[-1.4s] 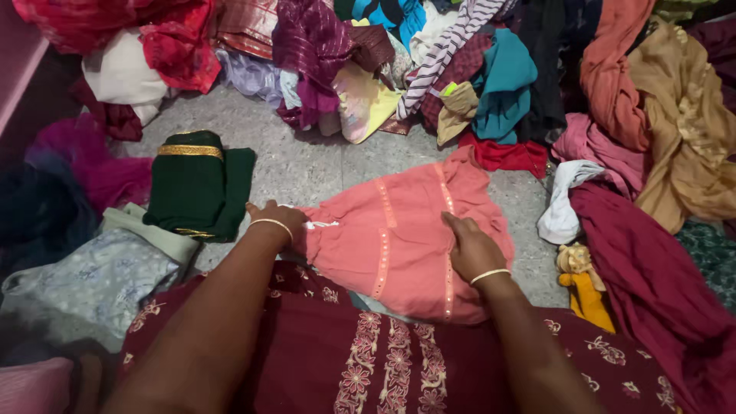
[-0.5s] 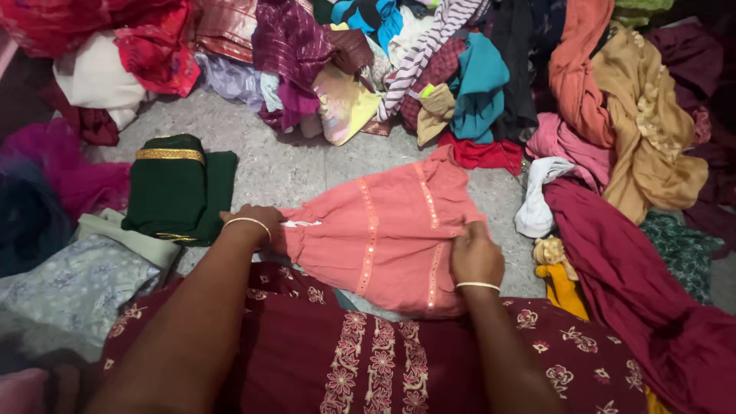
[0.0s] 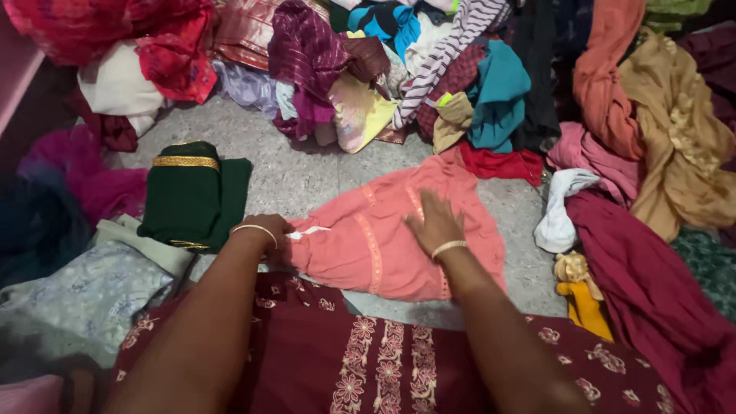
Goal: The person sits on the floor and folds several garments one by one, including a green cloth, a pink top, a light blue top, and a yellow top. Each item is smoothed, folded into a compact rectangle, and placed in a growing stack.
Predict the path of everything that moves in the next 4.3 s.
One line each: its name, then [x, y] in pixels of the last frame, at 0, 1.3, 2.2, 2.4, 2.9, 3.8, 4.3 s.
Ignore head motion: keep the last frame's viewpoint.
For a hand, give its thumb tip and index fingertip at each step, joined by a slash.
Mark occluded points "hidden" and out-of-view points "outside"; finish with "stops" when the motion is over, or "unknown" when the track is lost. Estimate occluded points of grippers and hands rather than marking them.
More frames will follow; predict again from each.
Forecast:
coral pink top: [397, 236] [420, 247] [453, 244] [453, 244] [457, 243] [426, 249] [420, 249]
left hand: [274, 257]/[294, 230] [290, 242]/[293, 233] [422, 300]/[432, 234] [407, 256]/[404, 207] [402, 251]/[364, 224] [380, 229]/[357, 213] [393, 275]/[403, 236]
right hand: [408, 219]/[427, 190] [397, 263]/[415, 232] [431, 248]/[434, 239] [451, 249]/[446, 248] [405, 263]/[430, 235] [425, 253]/[438, 240] [416, 256]/[429, 244]

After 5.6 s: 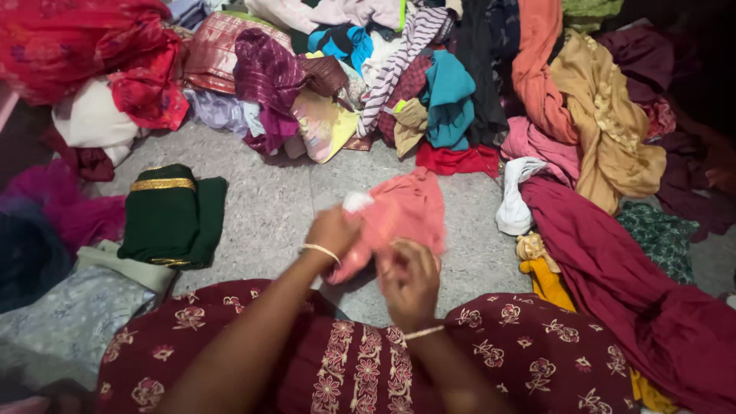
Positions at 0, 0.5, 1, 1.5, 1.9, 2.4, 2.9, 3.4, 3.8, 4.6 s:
coral pink top: [393, 224] [381, 247] [388, 247] [387, 243] [388, 244] [366, 233] [362, 227] [353, 232] [353, 232] [344, 222]
dark green cloth with gold trim: [173, 215] [173, 215] [173, 215] [173, 215] [173, 215] [173, 215] [173, 215] [173, 215] [173, 215] [174, 131]
folded pale blue floral clothes bundle: [81, 313] [81, 313] [81, 313] [81, 313] [81, 313] [81, 313] [81, 313] [81, 313] [72, 305] [107, 194]
navy and magenta sheer fabric: [40, 228] [40, 228] [40, 228] [40, 228] [40, 228] [40, 228] [40, 228] [40, 228] [40, 228] outside
left hand: [361, 222]/[358, 215] [328, 231]/[347, 243] [360, 261]/[346, 246] [344, 261]/[342, 261] [363, 260]/[347, 249] [342, 237]/[331, 237] [339, 239]/[330, 242] [220, 205]/[183, 183] [142, 275]/[65, 283] [138, 186]/[80, 186]
right hand: [388, 264]/[396, 247] [373, 270]/[378, 249] [380, 263]/[397, 240] [351, 282]/[367, 246] [353, 283]/[369, 244] [364, 267]/[382, 231] [364, 270]/[382, 237] [335, 316]/[335, 258] [332, 313]/[335, 258] [335, 308]/[332, 251]

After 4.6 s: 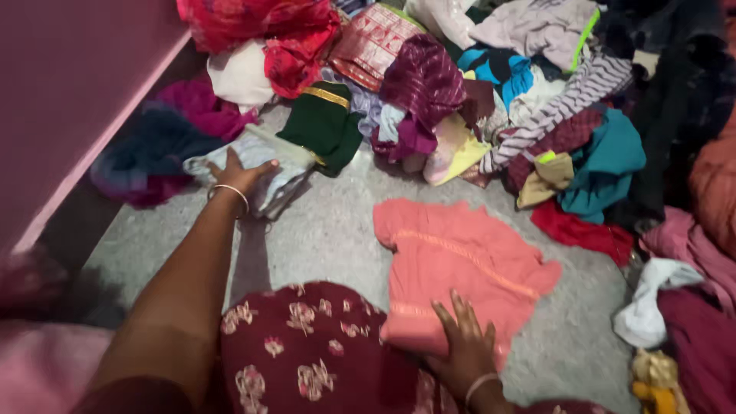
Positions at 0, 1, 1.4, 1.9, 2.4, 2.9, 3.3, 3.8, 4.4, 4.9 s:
coral pink top: [458, 274] [382, 259] [90, 140] [177, 250] [168, 269] stops
light blue top: [390, 122] [390, 122] [390, 122] [390, 122] [390, 122] [407, 216] [425, 308] [429, 321] [422, 322] [442, 322]
purple garment with metallic stripes: [422, 90] [422, 90] [422, 90] [422, 90] [415, 98] [505, 331] [627, 400] [589, 407] outside outside
yellow top: [455, 152] [455, 152] [455, 152] [455, 152] [455, 152] [458, 171] [505, 248] [508, 257] [560, 289] [698, 402]
sage green folded cloth: hidden hidden hidden hidden hidden [463, 205] [482, 289] [487, 300] [500, 278] [569, 312]
left hand: [275, 168]/[226, 150] [230, 237]/[228, 243] [363, 358]/[347, 337] [403, 314]/[391, 285] [442, 298]/[433, 259] [424, 267]/[405, 239] [417, 264]/[387, 252] [421, 379]/[437, 288] [449, 388]/[518, 339] [431, 358]/[460, 313]
right hand: [420, 362]/[436, 299] [378, 229]/[383, 220] [169, 186]/[139, 135] [233, 319]/[185, 287] [389, 133]/[379, 76] [487, 354]/[483, 333] outside/[654, 401] outside/[548, 368] outside/[593, 390] outside

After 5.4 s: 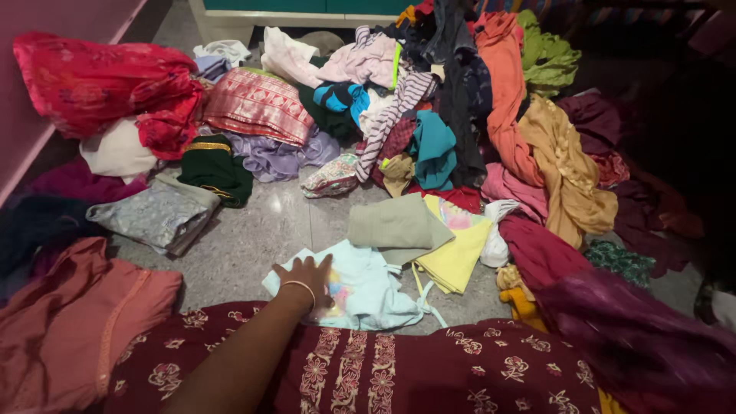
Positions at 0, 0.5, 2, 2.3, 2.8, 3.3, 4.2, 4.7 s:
light blue top: [351, 287] [344, 286] [363, 273] [352, 277] [356, 251] [461, 221] [341, 253] [374, 250]
purple garment with metallic stripes: [644, 334] [609, 361] stops
yellow top: [458, 247] [454, 235] [596, 298] stops
sage green folded cloth: [397, 225] [394, 227] [536, 285] stops
left hand: [332, 306]/[328, 254] [324, 303]/[307, 254] [332, 281]/[327, 273] [360, 307]/[349, 253] [341, 249]/[339, 202] [367, 261]/[376, 238] [313, 273]/[305, 248] [319, 303]/[319, 269]
right hand: [671, 254]/[680, 234] [419, 251]/[452, 227] [404, 283]/[425, 257] [380, 288]/[382, 282] [398, 209]/[399, 200] [550, 148]/[554, 144] [381, 324]/[379, 283] [400, 295]/[409, 273]

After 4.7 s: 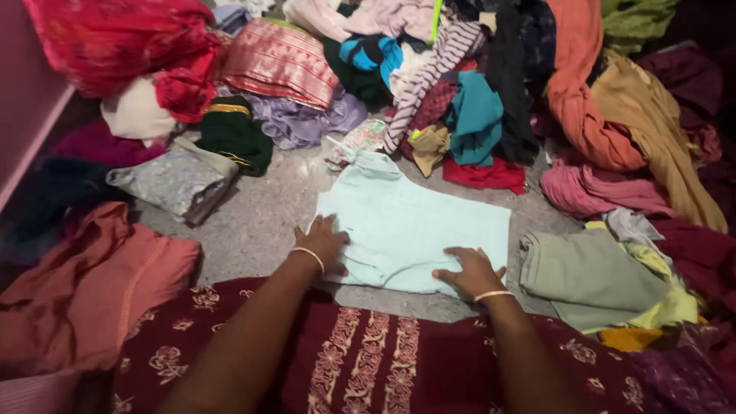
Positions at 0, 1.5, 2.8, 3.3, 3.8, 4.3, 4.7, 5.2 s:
light blue top: [408, 228] [428, 233] [417, 234] stops
left hand: [345, 279]/[347, 242] [394, 279]/[396, 241] [320, 259]/[320, 245] [338, 263]/[355, 232] [325, 281]/[319, 243] [331, 266]/[320, 255] [331, 266]/[317, 238] [366, 282]/[359, 224]
right hand: [434, 276]/[445, 252] [397, 292]/[413, 248] [435, 297]/[444, 268] [434, 298]/[445, 270] [435, 304]/[441, 271] [435, 303]/[442, 271] [440, 294]/[446, 269] [369, 276]/[390, 240]

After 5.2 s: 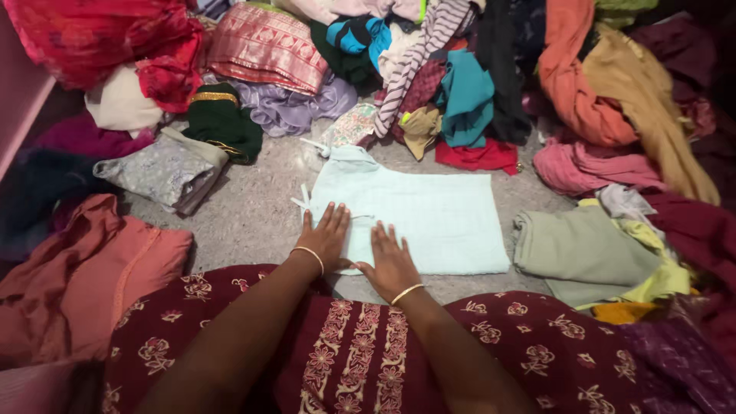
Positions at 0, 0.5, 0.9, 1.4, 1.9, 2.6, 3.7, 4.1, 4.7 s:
light blue top: [405, 219] [404, 219] [386, 218] [377, 213] [376, 215] stops
left hand: [353, 269]/[346, 212] [354, 272]/[341, 215] [330, 267]/[320, 208] [323, 263]/[310, 207] stops
right hand: [356, 263]/[377, 227] [459, 246]/[489, 216] [502, 251]/[498, 247] [471, 267]/[474, 254] [460, 268]/[469, 269] [463, 269]/[474, 267] [464, 259]/[472, 261] [463, 262]/[470, 262] [463, 269]/[472, 258]

